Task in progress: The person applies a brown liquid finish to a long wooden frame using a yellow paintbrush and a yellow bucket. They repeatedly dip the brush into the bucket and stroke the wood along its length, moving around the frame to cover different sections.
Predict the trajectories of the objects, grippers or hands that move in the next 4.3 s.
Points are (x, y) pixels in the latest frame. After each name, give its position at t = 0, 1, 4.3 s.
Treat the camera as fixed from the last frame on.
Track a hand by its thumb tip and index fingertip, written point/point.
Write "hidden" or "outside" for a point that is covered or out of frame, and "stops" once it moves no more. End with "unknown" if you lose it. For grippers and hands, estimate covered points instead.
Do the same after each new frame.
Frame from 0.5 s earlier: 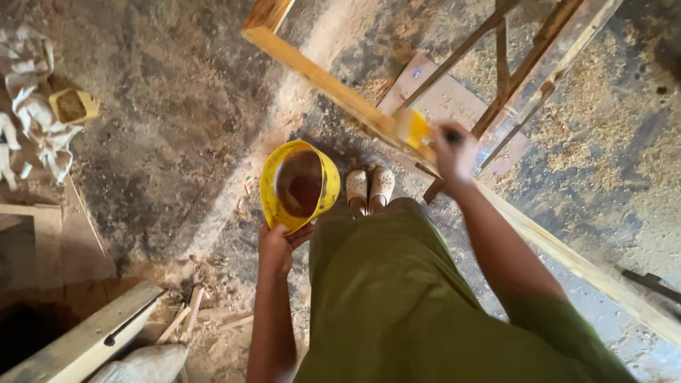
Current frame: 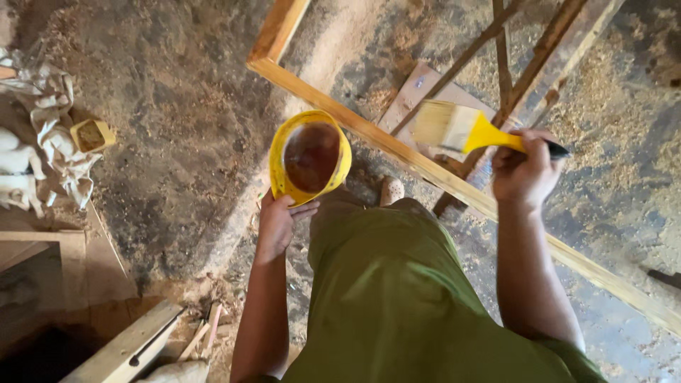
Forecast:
yellow plastic bucket: (310, 157) (253, 107) (238, 102)
yellow paintbrush with black handle tip: (484, 134) (245, 76) (410, 126)
left hand: (292, 192)/(298, 179) (221, 137)/(216, 111) (213, 133)/(222, 117)
right hand: (530, 137)/(528, 136) (248, 71)/(253, 68) (420, 110)/(426, 117)

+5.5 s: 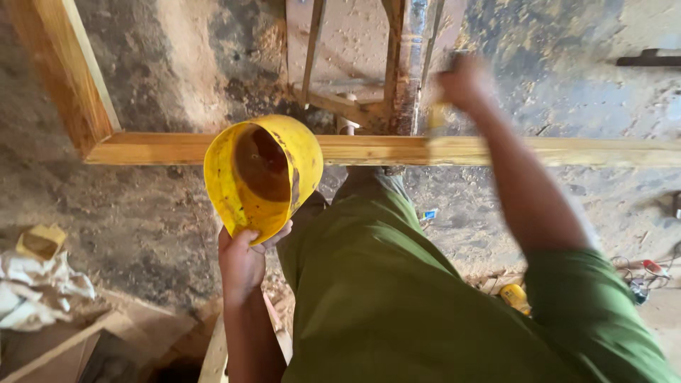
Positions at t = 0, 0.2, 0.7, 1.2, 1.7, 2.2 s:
yellow plastic bucket: (262, 178) (272, 175) (260, 189) (251, 215) (274, 203) (308, 177)
yellow paintbrush with black handle tip: (439, 107) (336, 102) (434, 98) (361, 107) (449, 106) (596, 112)
left hand: (251, 231)/(254, 199) (264, 231)/(259, 197) (264, 247)/(261, 215) (263, 268)/(255, 239) (283, 257)/(273, 223) (306, 234)/(299, 200)
right hand: (437, 74)/(453, 70) (349, 78)/(359, 86) (425, 76)/(436, 78) (360, 79)/(366, 82) (447, 84)/(452, 74) (591, 84)/(616, 71)

